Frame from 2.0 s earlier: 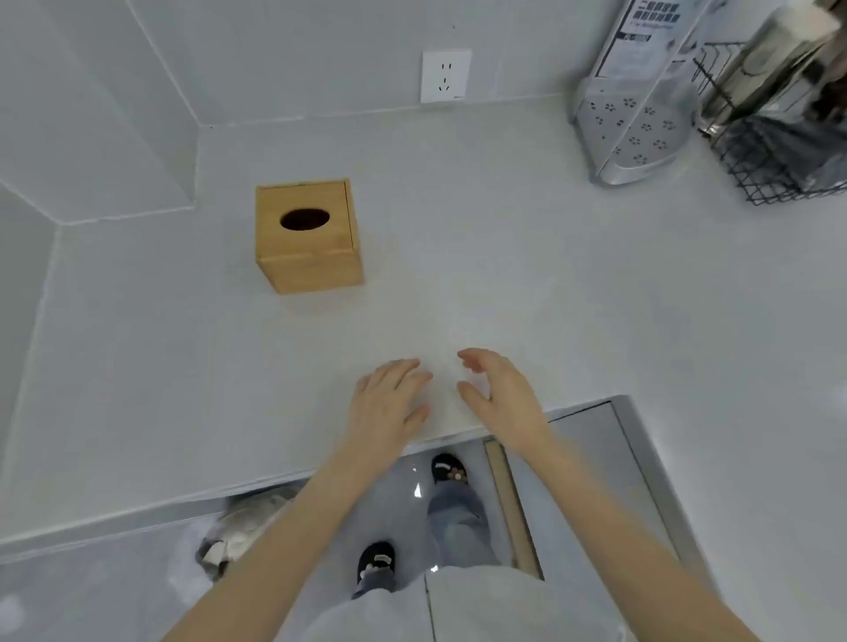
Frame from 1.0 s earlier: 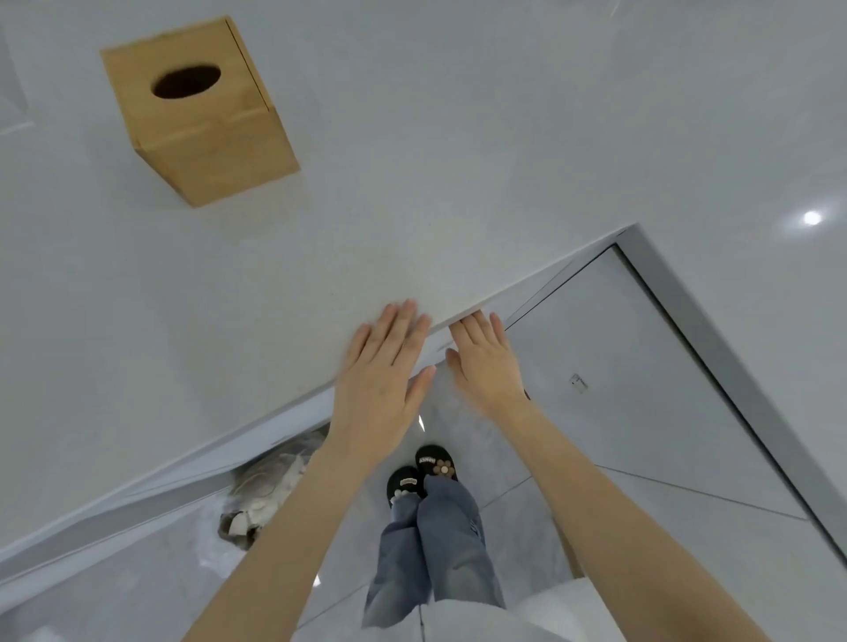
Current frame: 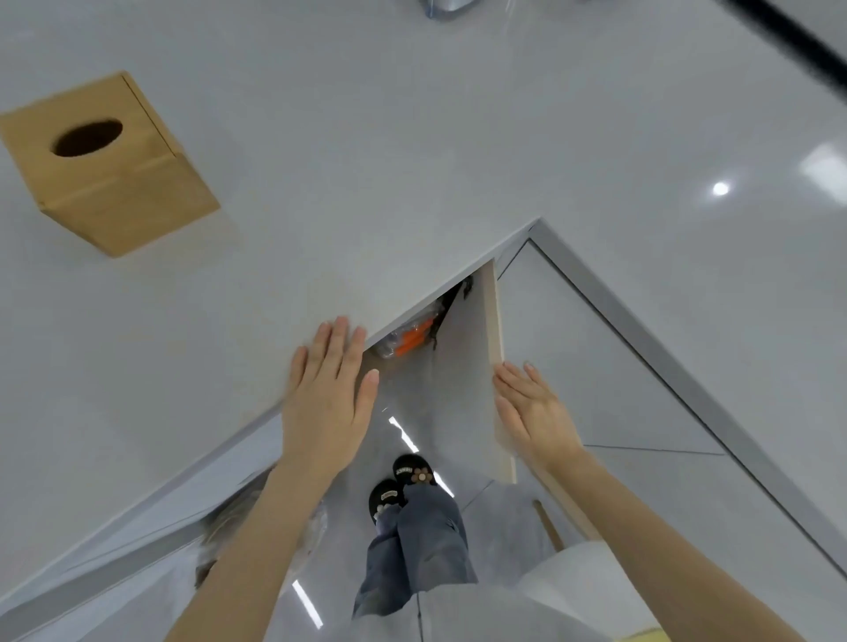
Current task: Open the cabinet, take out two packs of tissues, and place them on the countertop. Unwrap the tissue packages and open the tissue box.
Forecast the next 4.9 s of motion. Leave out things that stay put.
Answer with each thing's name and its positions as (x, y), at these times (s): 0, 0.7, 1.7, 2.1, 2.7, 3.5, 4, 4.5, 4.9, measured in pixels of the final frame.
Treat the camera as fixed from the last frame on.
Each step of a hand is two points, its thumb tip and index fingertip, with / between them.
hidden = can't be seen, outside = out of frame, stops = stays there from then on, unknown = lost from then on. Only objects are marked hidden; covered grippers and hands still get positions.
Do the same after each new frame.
grey cabinet door: (474, 373) (527, 350) (547, 351) (547, 351) (547, 351) (547, 351) (547, 351) hidden hidden
white tissue stack: hidden hidden hidden hidden hidden (405, 387) (308, 234) (290, 209) (291, 214)
white tissue stack: hidden hidden hidden hidden (454, 352) (540, 349) (436, 181) (378, 160) (381, 166)
clear plastic bag: hidden hidden hidden hidden (443, 353) (485, 373) (374, 187) (335, 161) (335, 166)
left hand: (372, 366)/(354, 328) (424, 337)/(403, 292) (426, 322)/(401, 282) (425, 322)/(401, 284) (431, 328)/(405, 289) (431, 335)/(432, 326) (315, 177)/(291, 170) (288, 150)/(263, 143) (290, 150)/(269, 134)
right hand: (497, 389)/(494, 373) (566, 355)/(562, 343) (422, 301)/(433, 296) (413, 312)/(431, 307) (480, 343)/(479, 347) (564, 299)/(570, 298) (429, 122)/(421, 129) (370, 98)/(365, 88) (356, 104)/(336, 85)

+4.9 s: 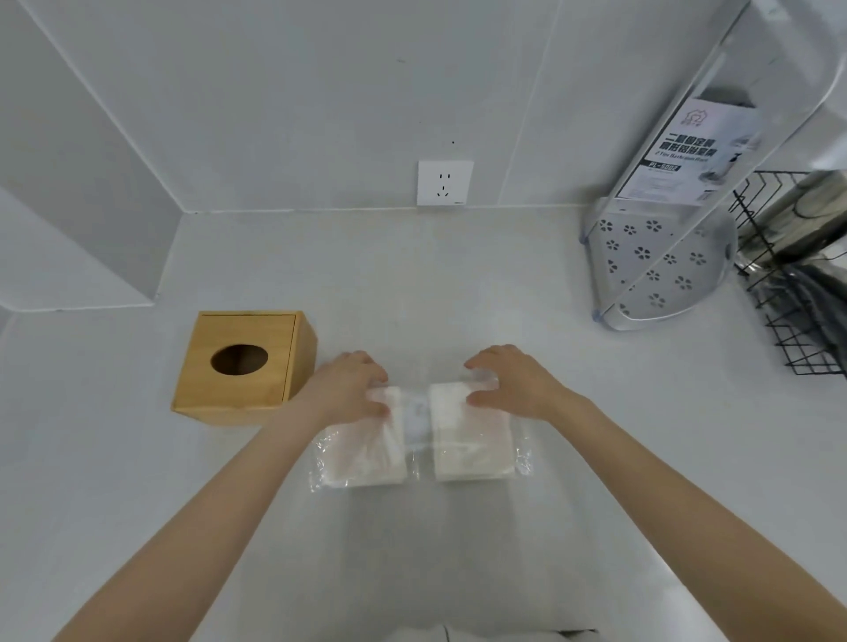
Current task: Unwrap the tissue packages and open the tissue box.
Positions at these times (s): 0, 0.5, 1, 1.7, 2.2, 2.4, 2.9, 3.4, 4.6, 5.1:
white tissue stack: (365, 439) (367, 415) (371, 363) (374, 381) (370, 380) (368, 386) (368, 386) (371, 388) (370, 306) (371, 317)
white tissue stack: (471, 432) (473, 411) (463, 360) (465, 378) (465, 378) (469, 383) (469, 383) (468, 389) (463, 303) (458, 309)
clear plastic bag: (420, 436) (420, 414) (417, 364) (416, 382) (417, 388) (418, 400) (419, 429) (419, 439) (422, 391) (425, 404)
left hand: (388, 406)/(386, 372) (380, 383)/(382, 373) (367, 403)/(390, 371) (384, 395)/(389, 341) (387, 403)/(388, 393) (378, 441)/(384, 440) (382, 508)/(369, 517) (357, 471)/(370, 428) (378, 263)/(378, 260) (377, 288)/(376, 270)
right hand: (468, 396)/(465, 359) (470, 387)/(472, 373) (499, 400)/(482, 370) (473, 382)/(472, 339) (488, 395)/(484, 395) (498, 436)/(485, 433) (498, 510)/(490, 497) (478, 448)/(471, 411) (463, 259)/(462, 266) (455, 285)/(452, 270)

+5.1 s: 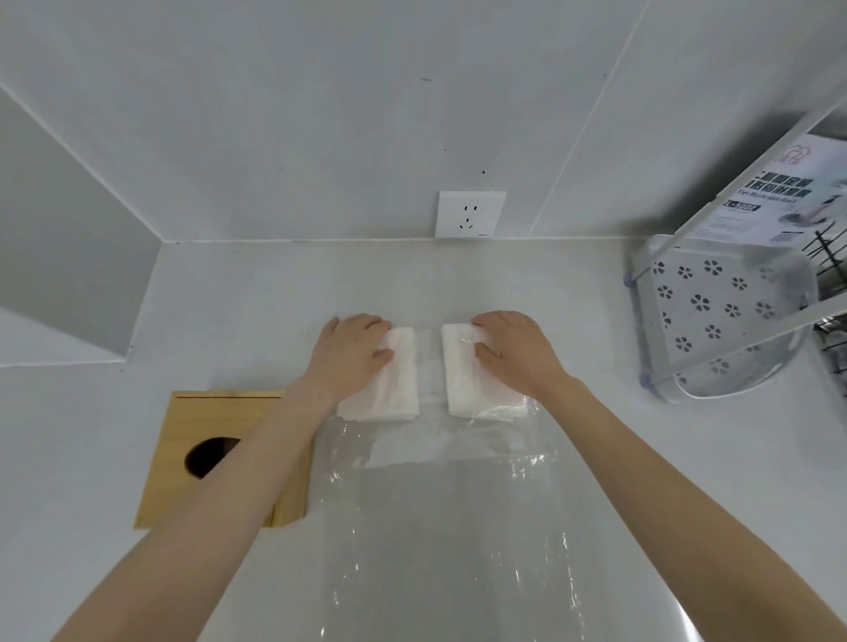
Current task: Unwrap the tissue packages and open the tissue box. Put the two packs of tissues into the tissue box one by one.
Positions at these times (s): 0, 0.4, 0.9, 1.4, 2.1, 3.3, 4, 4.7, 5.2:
wooden tissue box with hinged lid: (225, 458) (225, 458) (243, 455) (261, 443) (261, 443) (251, 434) (232, 441) stops
white tissue stack: (483, 372) (482, 390) stops
clear plastic bag: (443, 490) (445, 499) (445, 499) (445, 499) (445, 499) (445, 499) (436, 498) (437, 512) (432, 520)
left hand: (388, 345)/(387, 319) (368, 351)/(364, 313) (195, 577)/(189, 400) (201, 557)/(188, 407) (192, 533)/(194, 413) (138, 382)/(109, 343) outside/(395, 561) (383, 570)/(388, 558) (394, 598)/(402, 589)
right hand: (480, 343)/(475, 321) (453, 339)/(448, 310) (240, 521)/(266, 413) (258, 522)/(267, 416) (245, 533)/(259, 436) (289, 400)/(294, 401) (407, 633)/(408, 552) (428, 575)/(421, 556) (405, 582)/(407, 507)

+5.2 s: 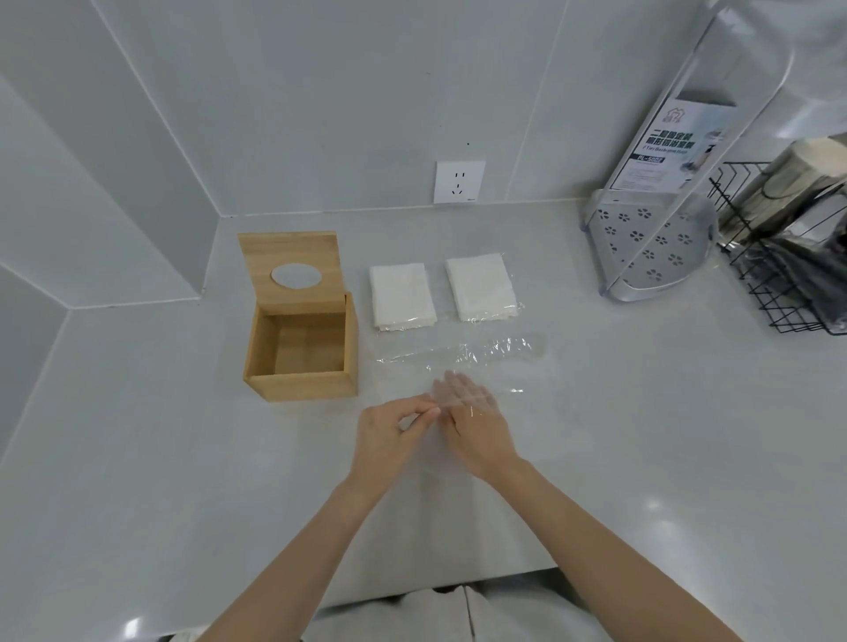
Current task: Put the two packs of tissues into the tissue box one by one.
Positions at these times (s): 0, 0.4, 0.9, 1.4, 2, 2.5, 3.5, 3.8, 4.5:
white tissue stack: (402, 297) (402, 297) (402, 297) (402, 297) (410, 327) (430, 382) (456, 505) (442, 466) (297, 336)
clear plastic bag: (457, 367) (473, 379) (480, 398) (471, 392) (470, 388) (463, 403) (453, 384) (438, 374) (438, 374)
left hand: (436, 411)/(441, 405) (387, 400)/(378, 387) (389, 406)/(389, 398) (396, 407)/(395, 397) (391, 400)/(391, 390) (393, 426)/(394, 427) (381, 429)/(381, 428) (366, 419)/(355, 438) (270, 322)/(280, 316)
right hand: (442, 406)/(434, 378) (439, 405)/(436, 379) (423, 399)/(429, 365) (420, 339)/(441, 340) (426, 341)/(439, 343) (445, 391)/(445, 391) (481, 484)/(471, 486) (476, 440)/(444, 432) (337, 319)/(336, 322)

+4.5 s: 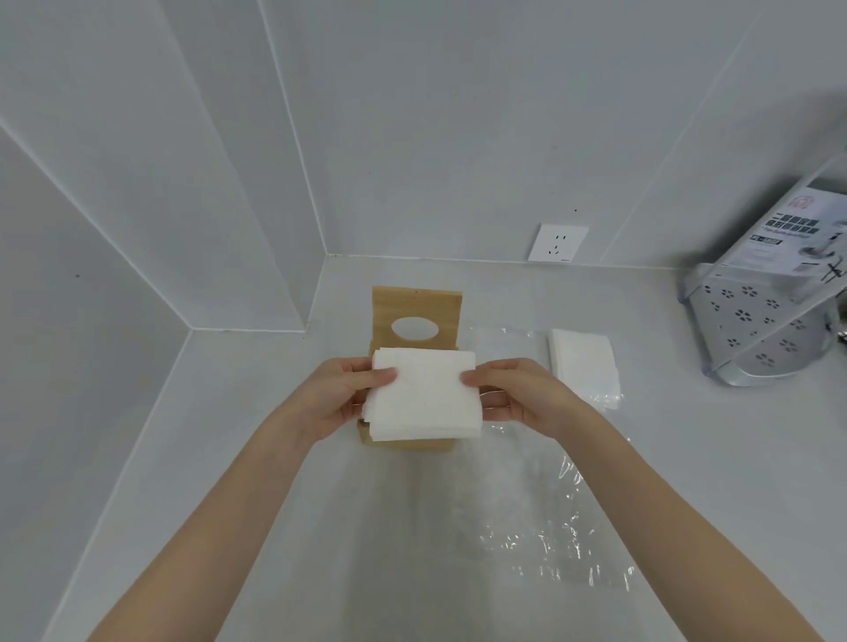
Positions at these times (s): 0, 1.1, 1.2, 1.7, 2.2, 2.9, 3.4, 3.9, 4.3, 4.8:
clear plastic bag: (543, 463) (543, 463) (543, 463) (543, 463) (543, 463) (543, 463) (543, 463) (543, 463) (551, 453) (559, 456)
left hand: (396, 376)/(403, 370) (384, 367)/(376, 376) (383, 374)/(374, 384) (373, 400)/(370, 393) (390, 401)/(382, 375) (405, 400)/(406, 397) (420, 419)/(407, 428) (475, 456)/(464, 452) (535, 557)/(528, 517) (552, 513)/(541, 520)
right hand: (461, 382)/(457, 383) (445, 381)/(449, 389) (442, 404)/(445, 405) (444, 417)/(454, 406) (449, 408)/(454, 388) (439, 406)/(430, 397) (429, 422)/(443, 437) (504, 437)/(479, 416) (561, 532)/(572, 487) (586, 535)/(568, 525)

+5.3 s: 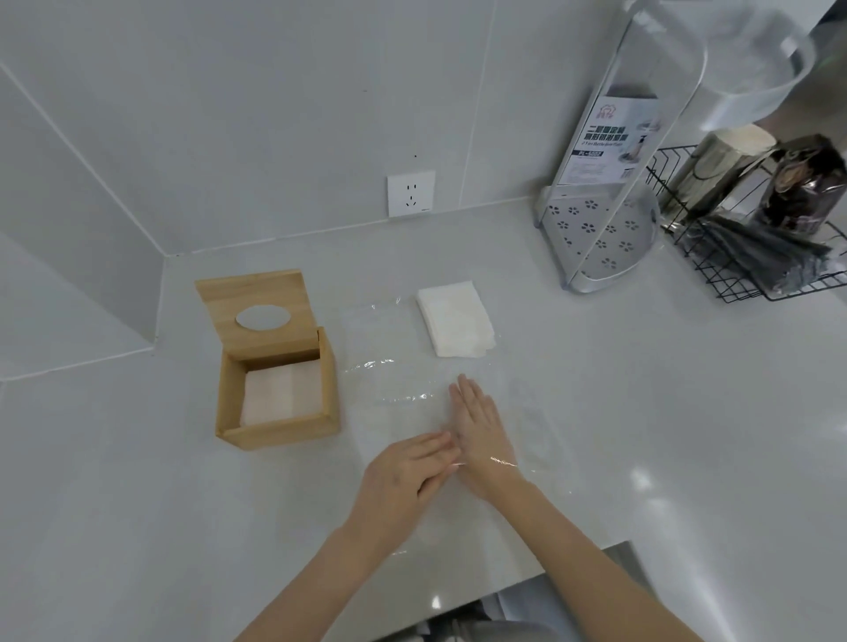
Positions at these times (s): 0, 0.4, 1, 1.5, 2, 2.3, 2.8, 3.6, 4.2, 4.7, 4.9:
white tissue stack: (457, 319) (457, 319) (455, 328) (454, 330) (458, 393) (458, 392) (446, 357) (451, 429) (441, 397) (456, 424) (478, 474)
clear plastic bag: (443, 410) (443, 437) (448, 432) (442, 439) (438, 430) (439, 427) (434, 398) (433, 392) (420, 370) (421, 364) (428, 364)
left hand: (454, 464)/(463, 456) (476, 485)/(471, 443) (425, 380)/(412, 357) (412, 370)/(414, 356) (416, 373)/(410, 356) (420, 424)/(406, 385) (420, 400)/(405, 375) (415, 408)/(398, 385) (405, 433)/(394, 405) (401, 425)/(395, 405) (404, 439)/(394, 404)
right hand: (451, 429)/(458, 397) (455, 425)/(452, 409) (435, 366)/(454, 333) (458, 367)/(462, 343) (440, 425)/(455, 411) (461, 407)/(485, 384) (447, 366)/(473, 339) (456, 435)/(477, 412) (445, 407)/(459, 400) (463, 422)/(473, 416) (480, 462)/(483, 455)

